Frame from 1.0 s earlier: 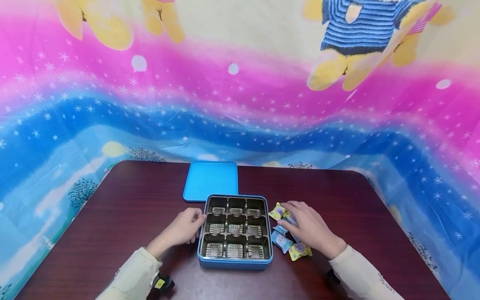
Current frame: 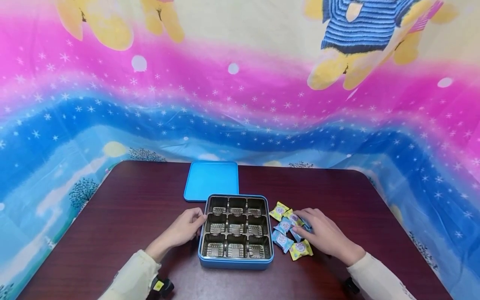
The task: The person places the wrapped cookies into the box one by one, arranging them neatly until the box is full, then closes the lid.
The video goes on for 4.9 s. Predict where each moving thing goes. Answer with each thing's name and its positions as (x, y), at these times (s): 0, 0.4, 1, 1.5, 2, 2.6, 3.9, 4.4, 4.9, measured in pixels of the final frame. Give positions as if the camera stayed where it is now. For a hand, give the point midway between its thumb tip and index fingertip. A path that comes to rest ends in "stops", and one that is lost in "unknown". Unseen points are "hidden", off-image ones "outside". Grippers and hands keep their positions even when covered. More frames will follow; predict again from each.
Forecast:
yellow wrapped cookie: (301, 249) (301, 249) (301, 249) (301, 249) (301, 248) (301, 249) (307, 247) (305, 241) (299, 236)
right hand: (296, 222) (300, 224) (305, 227) (307, 238) (308, 247) (308, 250) (314, 248) (312, 242) (306, 238)

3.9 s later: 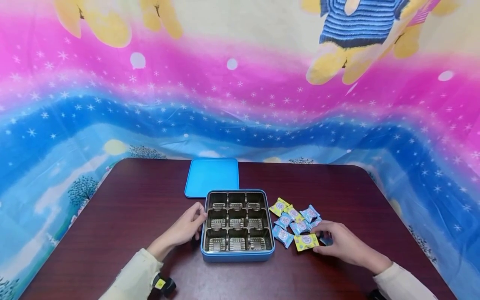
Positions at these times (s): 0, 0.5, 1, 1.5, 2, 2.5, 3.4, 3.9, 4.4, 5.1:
yellow wrapped cookie: (306, 242) (304, 236) (298, 231) (292, 229) (284, 230) (279, 229) (270, 233) (265, 237) (262, 239) (260, 240)
right hand: (313, 243) (312, 237) (305, 233) (300, 230) (292, 231) (288, 231) (278, 234) (273, 237) (268, 239) (265, 241)

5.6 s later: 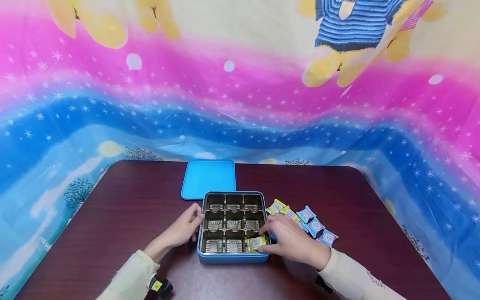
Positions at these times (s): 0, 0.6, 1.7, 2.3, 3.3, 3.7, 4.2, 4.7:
right hand: (261, 244) (260, 240) (280, 228) (290, 223) (297, 222) (299, 220) stops

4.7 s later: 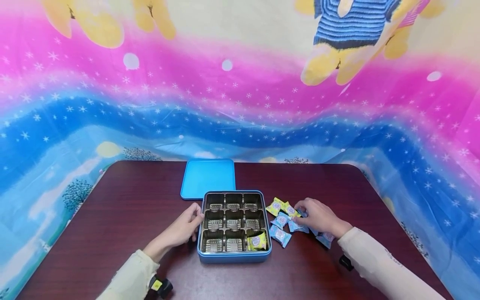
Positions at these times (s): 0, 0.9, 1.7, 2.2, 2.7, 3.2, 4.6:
yellow wrapped cookie: (291, 211) (291, 210) (288, 207) (289, 208) (289, 208) (289, 208) (292, 200)
right hand: (296, 217) (300, 216) (295, 212) (295, 211) (295, 212) (295, 211) (300, 203)

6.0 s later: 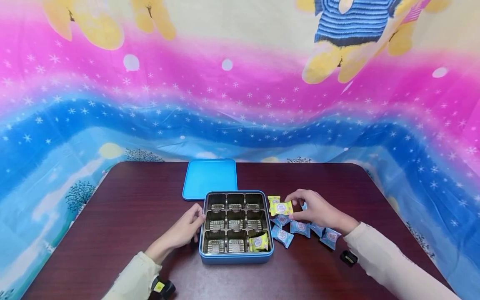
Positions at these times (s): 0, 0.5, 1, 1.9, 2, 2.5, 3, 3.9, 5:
yellow wrapped cookie: (282, 208) (277, 212) (274, 216) (266, 225) (265, 227) (261, 230) (258, 233) (250, 237) (240, 240)
right hand: (290, 211) (286, 215) (283, 218) (275, 227) (273, 228) (270, 233) (266, 236) (257, 240) (247, 243)

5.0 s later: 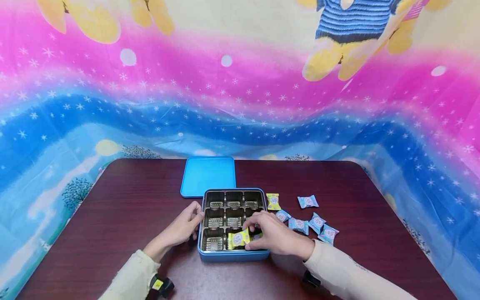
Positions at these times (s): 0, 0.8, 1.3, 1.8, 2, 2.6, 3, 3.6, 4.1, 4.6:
right hand: (246, 241) (244, 242) (243, 241) (243, 237) (244, 235) (252, 225) (257, 219) (266, 209) (271, 205) (277, 202)

